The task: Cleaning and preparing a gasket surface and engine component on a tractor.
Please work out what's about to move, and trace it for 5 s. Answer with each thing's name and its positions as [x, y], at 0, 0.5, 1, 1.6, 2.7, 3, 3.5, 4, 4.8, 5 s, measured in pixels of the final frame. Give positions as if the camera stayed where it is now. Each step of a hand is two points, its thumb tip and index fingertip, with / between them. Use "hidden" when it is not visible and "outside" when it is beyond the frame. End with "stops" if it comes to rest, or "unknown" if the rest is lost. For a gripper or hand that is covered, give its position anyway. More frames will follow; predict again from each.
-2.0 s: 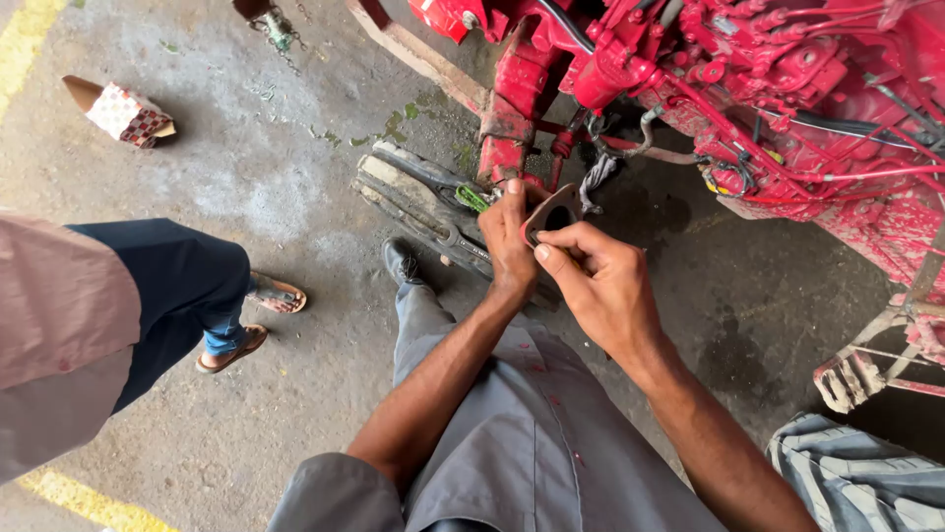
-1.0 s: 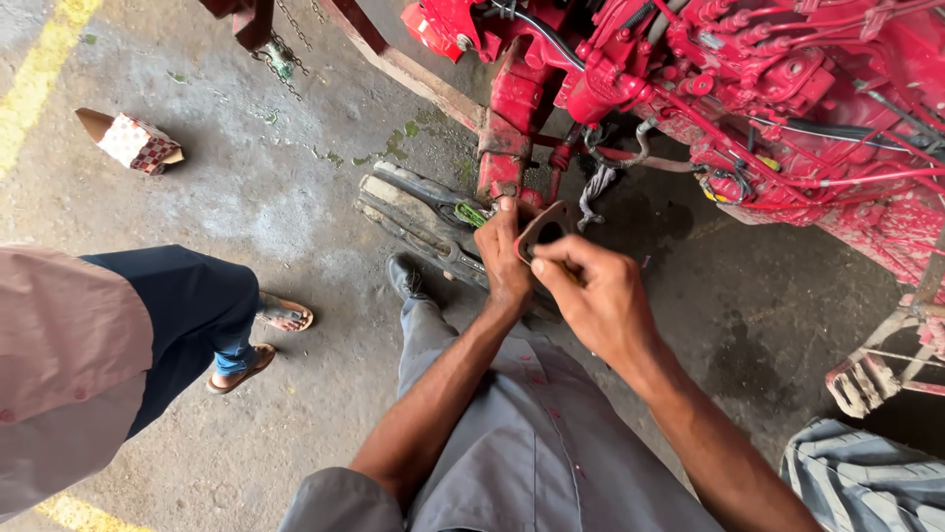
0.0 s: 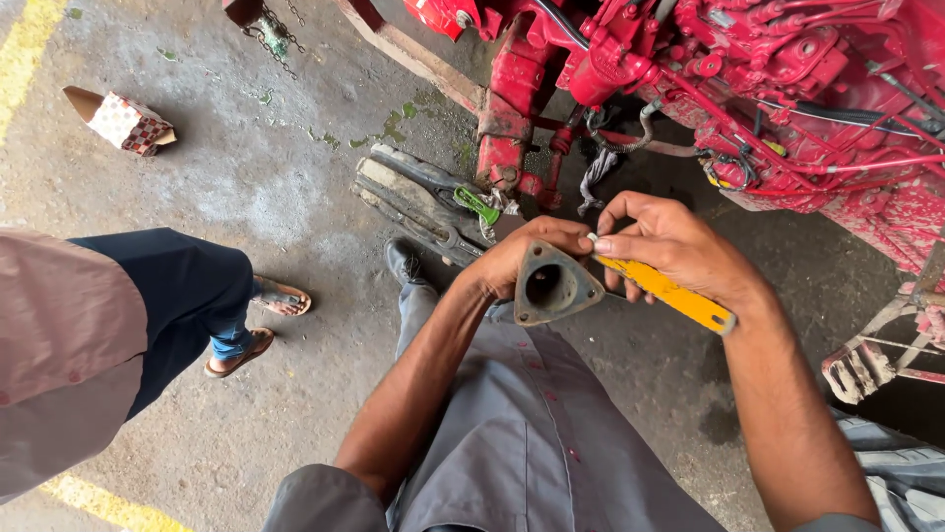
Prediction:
red metal housing with triangular flange: [552, 284] [588, 267] [581, 246] [569, 243] [559, 248] [567, 248] [567, 252] [560, 253] [546, 215] [543, 211]
yellow hacksaw blade scraper: [664, 287] [662, 203] [677, 186] [646, 182] [625, 190] [634, 166] [632, 160] [617, 174] [645, 187] [638, 188]
left hand: [585, 242]/[579, 261] [578, 214]/[577, 236] [541, 196]/[565, 218] [532, 193]/[554, 217] [535, 196]/[552, 219] [541, 200]/[557, 221] [552, 208]/[574, 212] [561, 210]/[573, 226] [524, 174]/[538, 181] [518, 172]/[531, 184]
right hand: [600, 243]/[601, 241] [632, 221]/[625, 219] [604, 212]/[610, 207] [581, 211]/[586, 210] [570, 225]/[572, 217] [582, 205]/[587, 204] [583, 203]/[585, 200] [571, 228]/[573, 222] [586, 229]/[590, 225] [583, 229]/[590, 227]

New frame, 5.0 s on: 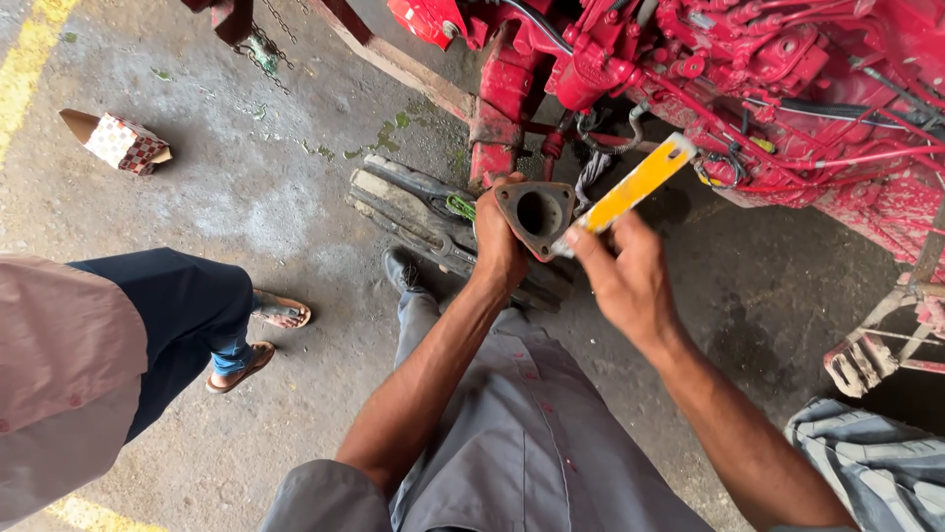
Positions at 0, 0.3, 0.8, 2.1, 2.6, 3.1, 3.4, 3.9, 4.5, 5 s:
yellow hacksaw blade scraper: [628, 192] [624, 192] [633, 187] [633, 185] [640, 184] [682, 181] [613, 299] [606, 287] [621, 262] [597, 213]
left hand: [510, 178]/[524, 190] [495, 174]/[516, 189] [487, 178]/[514, 183] [485, 162]/[511, 182] [487, 162]/[514, 182] [501, 165]/[527, 191] [509, 173]/[522, 189] [510, 180]/[531, 193] [518, 184]/[535, 202] [505, 179]/[527, 195]
right hand: [573, 235]/[581, 232] [572, 234]/[578, 232] [578, 225]/[586, 225] [582, 230]/[588, 229] [585, 225]/[593, 224] [611, 210]/[613, 201] [596, 259]/[586, 244] [599, 249]/[586, 236] [601, 227]/[603, 217] [617, 250]/[617, 200]

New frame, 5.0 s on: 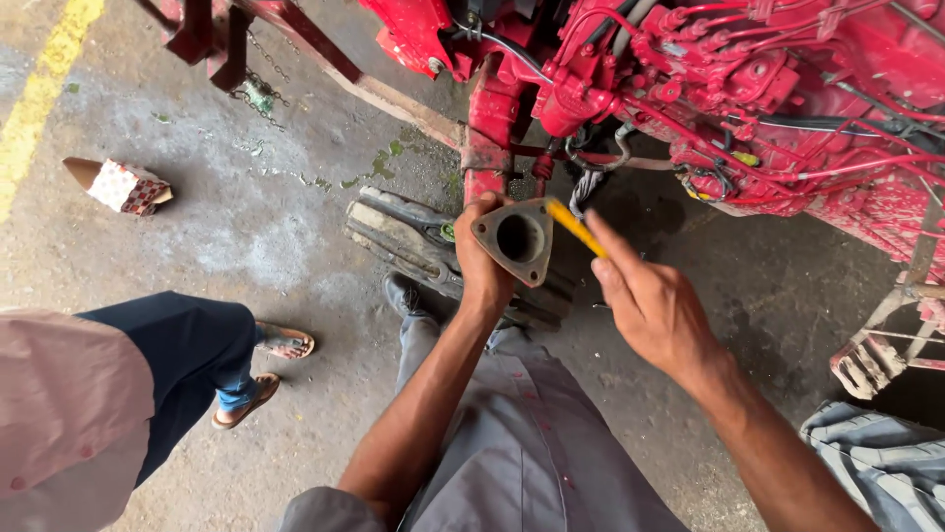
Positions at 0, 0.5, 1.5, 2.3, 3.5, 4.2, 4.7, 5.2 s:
red metal housing with triangular flange: [517, 238] [515, 237] [528, 249] [532, 254] [533, 258] [537, 275] [543, 279] [547, 255]
yellow hacksaw blade scraper: [579, 231] [564, 241] [558, 238] [564, 241] [570, 250] [571, 262] [544, 277] [541, 284]
left hand: [488, 202]/[511, 216] [470, 193]/[502, 212] [479, 206]/[507, 229] [490, 214]/[515, 233] [498, 214]/[515, 231] [527, 204]/[541, 246] [540, 208]/[561, 240] [513, 199]/[540, 237]
right hand: [601, 266]/[598, 217] [596, 276]/[577, 227] [567, 252]/[560, 223] [574, 257]/[564, 228] [581, 263]/[569, 239] [585, 280]/[568, 255] [565, 289]/[548, 266] [559, 298]/[540, 275]

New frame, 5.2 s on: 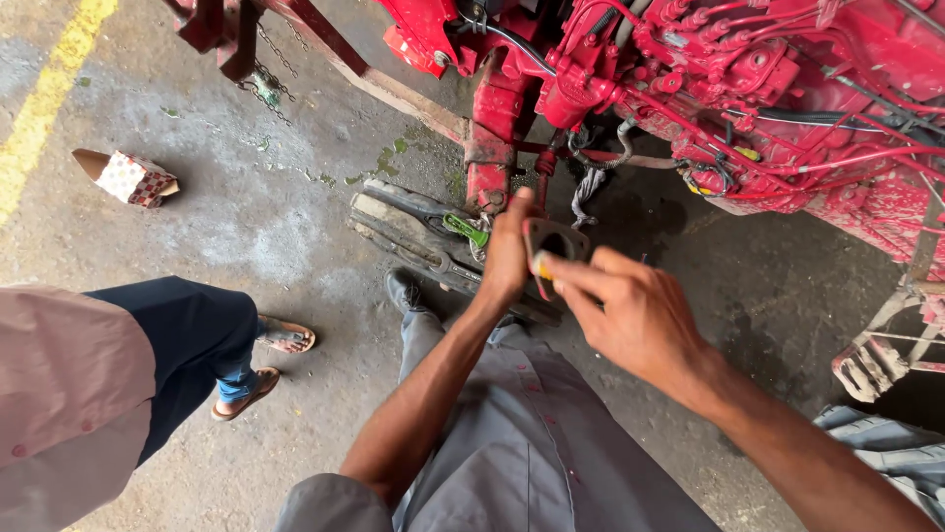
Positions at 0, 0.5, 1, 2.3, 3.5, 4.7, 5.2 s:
red metal housing with triangular flange: [554, 248] [448, 251] [445, 312] [499, 270] [652, 332] [650, 272] [642, 268]
yellow hacksaw blade scraper: [546, 269] [554, 230] [445, 262] [462, 253] stops
white cleaning rag: hidden hidden hidden [634, 215] [696, 315] [730, 204] [755, 217]
left hand: [521, 192]/[548, 230] [441, 196]/[433, 205] [435, 281]/[439, 287] [483, 234]/[500, 248] [657, 291]/[633, 294] [623, 234]/[629, 249] [614, 223]/[618, 246]
right hand: [564, 286]/[546, 263] [554, 245]/[554, 209] [457, 265]/[455, 257] [648, 204]/[641, 188] [718, 297]/[686, 298] [798, 200]/[788, 186] [772, 196]/[758, 189]

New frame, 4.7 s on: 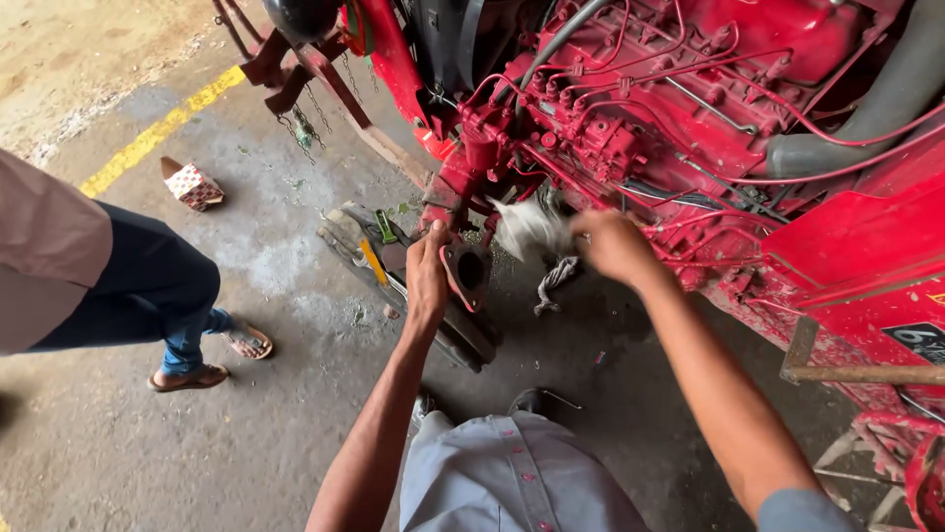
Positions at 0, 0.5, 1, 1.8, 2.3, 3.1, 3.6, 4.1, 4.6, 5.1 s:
red metal housing with triangular flange: [467, 272] [464, 270] [466, 273] [476, 274] [504, 251] [505, 261] [511, 276] [456, 239] [510, 261] [460, 224]
white cleaning rag: [532, 229] [561, 251] [493, 292] [501, 299] [525, 308] [523, 251] [523, 291] [551, 275] [533, 269] [585, 250]
left hand: [438, 228]/[457, 252] [439, 222]/[453, 251] [446, 217]/[460, 250] [469, 215]/[482, 248] [495, 251]/[499, 218] [524, 272]/[506, 248] [508, 285]/[513, 245] [457, 255]/[463, 223] [510, 274]/[520, 239] [467, 244]/[474, 209]
right hand: [582, 236]/[578, 225] [571, 234]/[567, 230] [499, 273]/[502, 264] [501, 302]/[487, 284] [545, 273]/[522, 255] [535, 251]/[535, 227] [523, 273]/[522, 222] [599, 266]/[589, 255] [523, 271]/[530, 250] [626, 252]/[625, 248]

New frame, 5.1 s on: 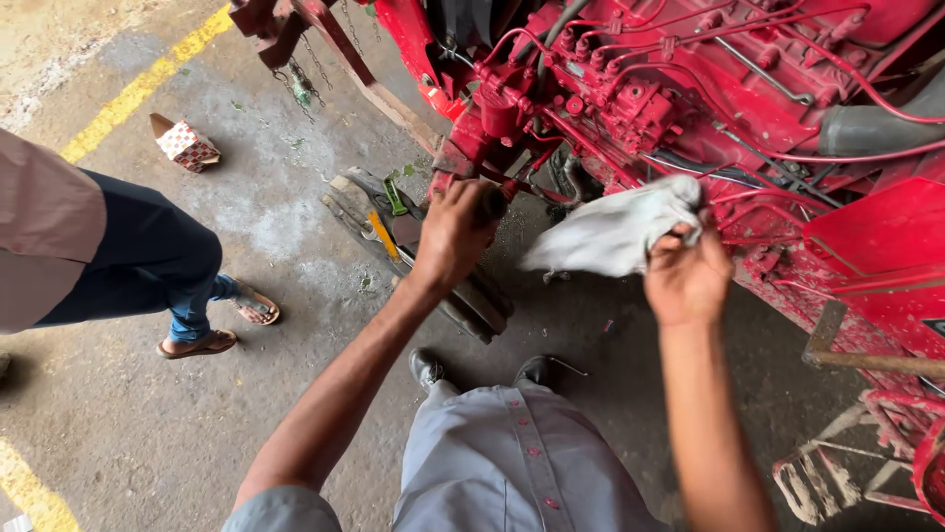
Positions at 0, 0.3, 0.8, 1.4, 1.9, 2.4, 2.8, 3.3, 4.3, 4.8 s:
red metal housing with triangular flange: [487, 205] [515, 204] [518, 218] [521, 234] [526, 231] [505, 239] [444, 252] [471, 246] [468, 258] [488, 273]
white cleaning rag: [617, 229] [614, 200] [554, 227] [559, 250] [548, 264] [544, 267] [608, 255] [512, 286] [571, 238] [553, 207]
left hand: [494, 227]/[503, 189] [530, 230]/[525, 186] [537, 273]/[540, 232] [508, 205]/[521, 198] [534, 217]/[532, 182] [521, 241]/[513, 200] [442, 220]/[461, 235] [457, 210]/[482, 216] [443, 223]/[498, 212] [476, 228]/[499, 234]
right hand: [662, 231]/[661, 226] [651, 206]/[646, 204] [542, 283]/[536, 273] [562, 272]/[562, 269] [575, 270]/[574, 277] [576, 267]/[577, 271] [634, 257]/[613, 255] [525, 276]/[516, 253] [595, 238]/[609, 201] [529, 260]/[519, 236]

